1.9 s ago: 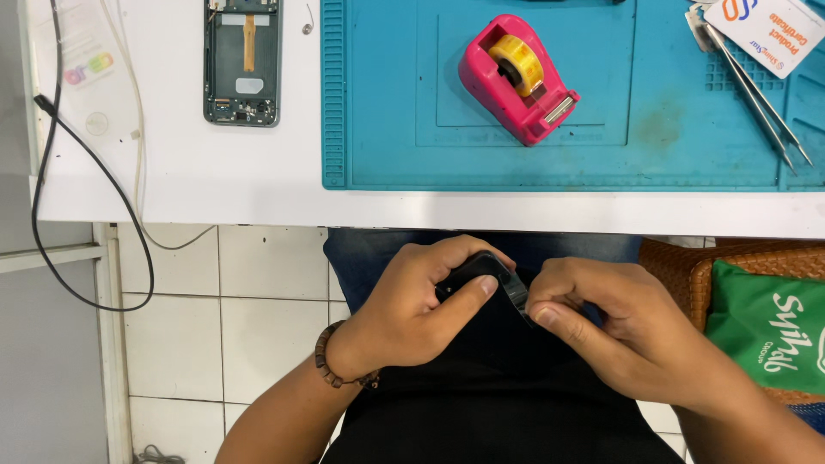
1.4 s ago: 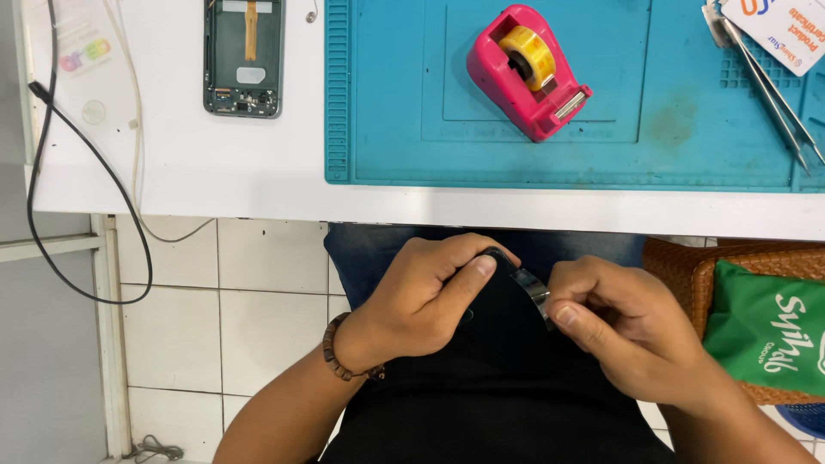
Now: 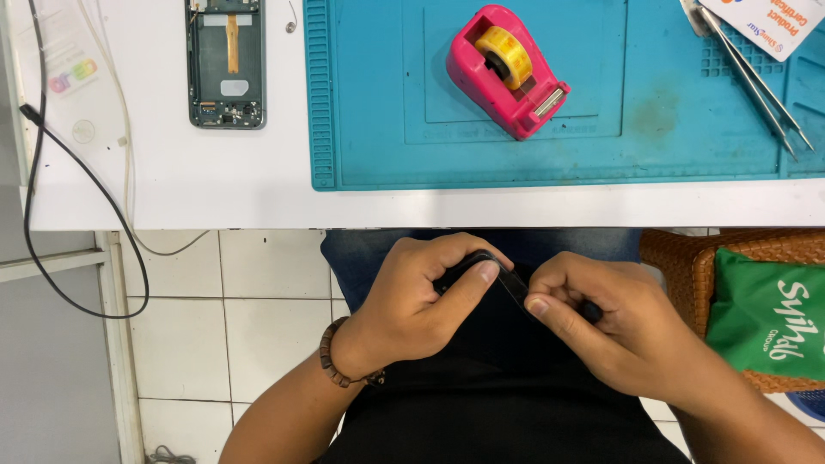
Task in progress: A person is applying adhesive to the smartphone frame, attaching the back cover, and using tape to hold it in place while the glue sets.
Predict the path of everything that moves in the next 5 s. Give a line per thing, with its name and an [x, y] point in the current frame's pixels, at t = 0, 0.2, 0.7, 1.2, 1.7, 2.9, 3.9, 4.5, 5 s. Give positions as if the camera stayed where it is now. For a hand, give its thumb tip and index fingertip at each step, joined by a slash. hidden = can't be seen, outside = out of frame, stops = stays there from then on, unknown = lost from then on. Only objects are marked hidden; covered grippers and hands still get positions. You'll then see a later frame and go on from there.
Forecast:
dark green smartphone: [496, 296] [496, 298] [498, 300] [500, 302] [501, 305] [519, 319] [502, 318] [490, 322] [494, 327]
left hand: [493, 265]/[512, 266] [492, 266]/[511, 270] [494, 276]/[511, 276] [496, 279]/[513, 278] [498, 280]/[516, 279] [517, 298]/[516, 291] [481, 279]/[500, 283] [475, 284]/[496, 289] [477, 292]/[498, 296]
right hand: [532, 300]/[541, 313] [531, 306]/[543, 315] [531, 315]/[554, 323] [532, 323]/[557, 330] [531, 322]/[559, 330] [540, 320]/[552, 328] [532, 332]/[504, 304] [529, 330]/[486, 282] [525, 335]/[500, 291]

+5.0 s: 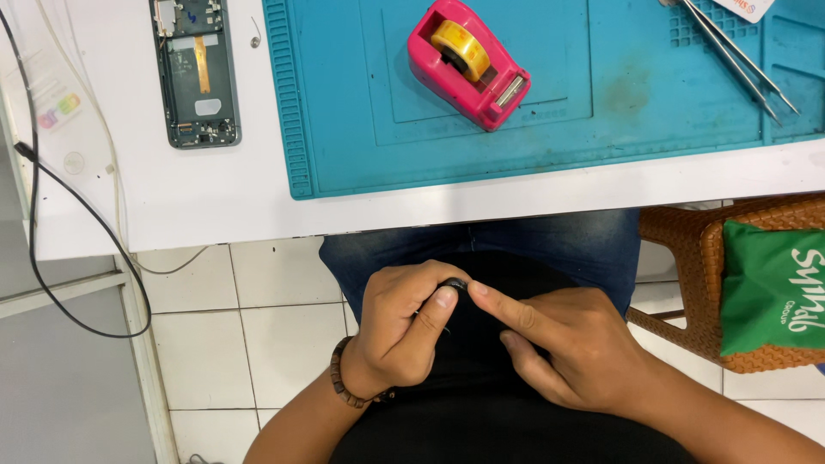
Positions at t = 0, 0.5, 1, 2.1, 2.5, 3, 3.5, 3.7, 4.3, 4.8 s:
dark green smartphone: [473, 322] [476, 325] [471, 322] [422, 136] [438, 129] [497, 127] [454, 144] [437, 166] [423, 165] [420, 170]
strip of clear tape: hidden [470, 294] [468, 293] [454, 74] [474, 69] [560, 82] [502, 86] [455, 103] [442, 106] [444, 111]
strip of clear tape: hidden hidden hidden [491, 80] [542, 123] [550, 129] [559, 136] [522, 199] [504, 203] [495, 196]
left hand: [449, 288]/[475, 291] [448, 290]/[477, 292] [428, 282]/[462, 287] [449, 160]/[408, 98] [469, 147]/[428, 91] [507, 161]/[486, 94] [490, 178]/[437, 95] [470, 191]/[407, 117] [464, 187]/[401, 123] [472, 194]/[402, 127]
right hand: [510, 328]/[478, 286] [511, 338]/[489, 288] [506, 342]/[495, 291] [501, 78]/[508, 85] [552, 105]/[559, 130] [541, 123]/[568, 144] [575, 155]/[582, 173] [545, 213]/[544, 229] [532, 220]/[528, 233] [518, 212]/[519, 229]

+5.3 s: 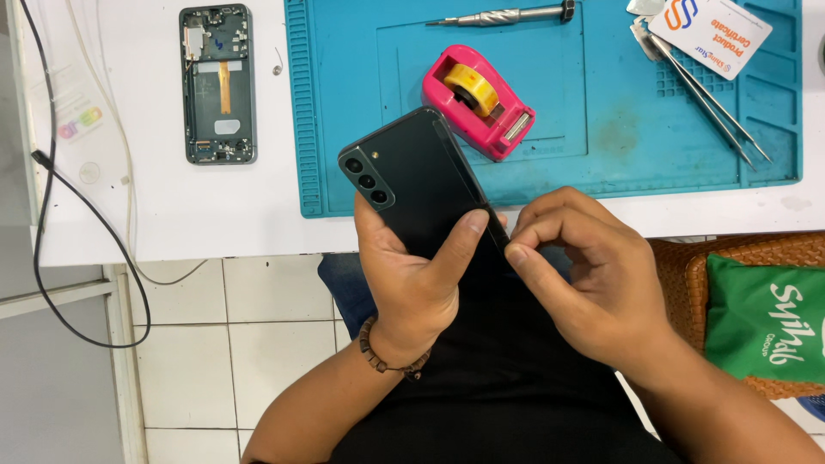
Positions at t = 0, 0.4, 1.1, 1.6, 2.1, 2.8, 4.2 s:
dark green smartphone: [425, 197] [428, 208] [426, 209] [435, 226] [430, 224] [421, 221] [439, 194]
strip of clear tape: [454, 150] [463, 164] [457, 166] [464, 187] [449, 184] [421, 174] [454, 127]
strip of clear tape: [496, 229] [499, 238] [498, 241] [506, 243] [509, 257] hidden [509, 216]
left hand: [478, 216]/[415, 159] [485, 226]/[419, 174] [480, 231]/[410, 170] [496, 249]/[424, 184] [479, 249]/[416, 183] [459, 237]/[399, 180] [469, 232]/[424, 170]
right hand: [513, 245]/[515, 258] [510, 254]/[524, 271] [512, 266]/[536, 242] [515, 253]/[549, 228] [513, 266]/[532, 208] [487, 281]/[495, 231] [522, 256]/[525, 221]

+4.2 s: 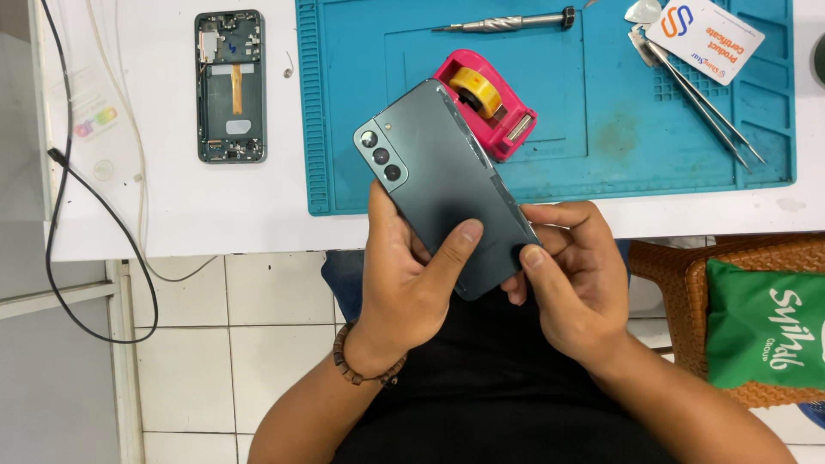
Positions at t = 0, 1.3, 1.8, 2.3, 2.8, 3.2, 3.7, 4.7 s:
dark green smartphone: [446, 189] [457, 244] [509, 345] [492, 345] [486, 344] [481, 342] [479, 265] [501, 326]
strip of clear tape: hidden hidden hidden hidden hidden [502, 117] [523, 142] [564, 292]
left hand: [475, 224]/[432, 166] [351, 258]/[367, 191] [489, 341]/[482, 323] [469, 323]/[475, 293] [466, 318]/[470, 296] [473, 308]/[473, 287] [481, 213]/[478, 203] [491, 310]/[487, 285]
right hand: [525, 250]/[528, 217] [551, 269]/[553, 238] [514, 347]/[490, 307] [565, 247]/[549, 189] [512, 104]/[515, 97] [503, 113]/[512, 127] [531, 138]/[526, 143] [601, 285]/[592, 290]

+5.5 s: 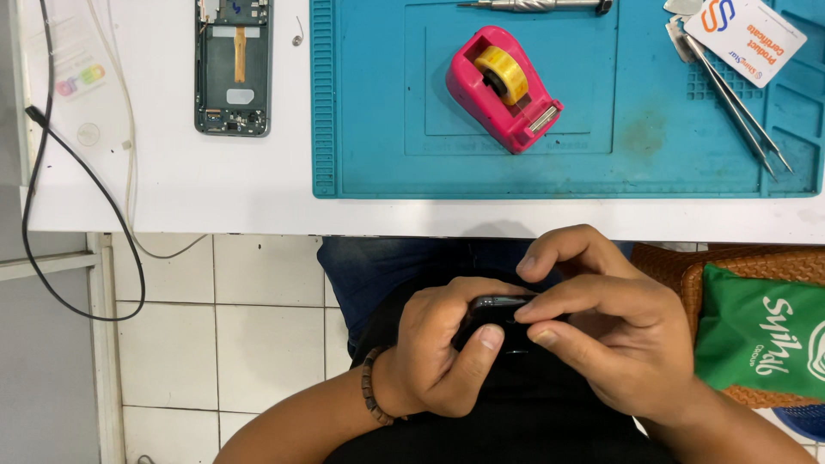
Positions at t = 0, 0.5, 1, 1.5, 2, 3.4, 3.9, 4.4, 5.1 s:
dark green smartphone: [507, 329] [504, 322] [503, 314] [508, 315] [523, 319] [545, 341] [532, 335] [492, 300] [497, 314]
strip of clear tape: [513, 313] [505, 303] [497, 294] [499, 291] [505, 300] [522, 329] [506, 317] hidden hidden
left hand: [495, 330]/[515, 295] [487, 330]/[514, 280] [497, 315]/[517, 279] [502, 308]/[519, 291] [507, 317]/[521, 294] [516, 343]/[526, 305] [509, 327]/[509, 310] [469, 291]/[472, 253] [498, 311]/[505, 294]
right hand: [533, 330]/[521, 317] [526, 317]/[516, 307] [519, 315]/[507, 299] [528, 311]/[519, 292] [527, 304]/[519, 285] [516, 309]/[524, 313] [609, 294]/[555, 286] [521, 327]/[506, 307] [530, 340]/[518, 317]

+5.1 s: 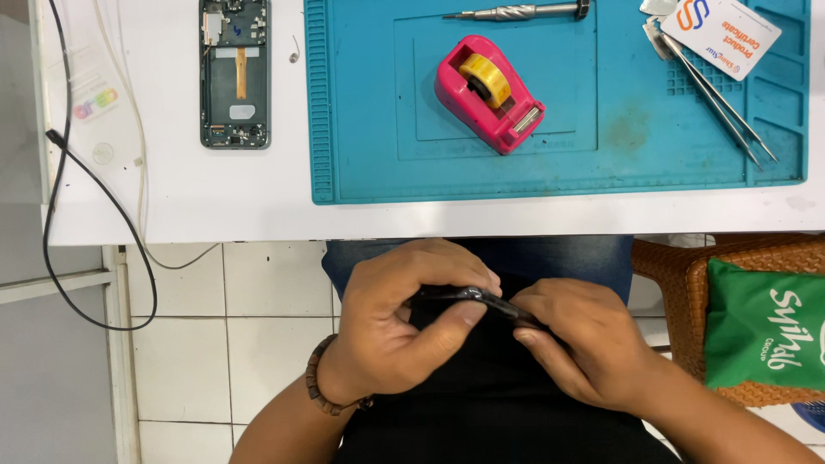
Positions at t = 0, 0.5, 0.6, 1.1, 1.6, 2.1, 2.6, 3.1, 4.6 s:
dark green smartphone: [483, 307] [486, 302] [486, 308] [495, 330] [499, 325] [495, 308] [508, 307] [511, 308] [565, 106]
left hand: [479, 300]/[484, 284] [425, 312]/[414, 283] [445, 317]/[429, 290] [468, 334]/[437, 327] [465, 332]/[432, 323] [450, 317]/[423, 308] [466, 319]/[438, 311] [472, 321]/[440, 316] [572, 185]/[459, 34]
right hand: [519, 332]/[508, 311] [539, 316]/[532, 291] [542, 318]/[532, 291] [540, 330]/[545, 307] [537, 320]/[549, 304] [575, 307]/[564, 288] [545, 307]/[567, 283] [533, 313]/[575, 285] [644, 102]/[522, 73]

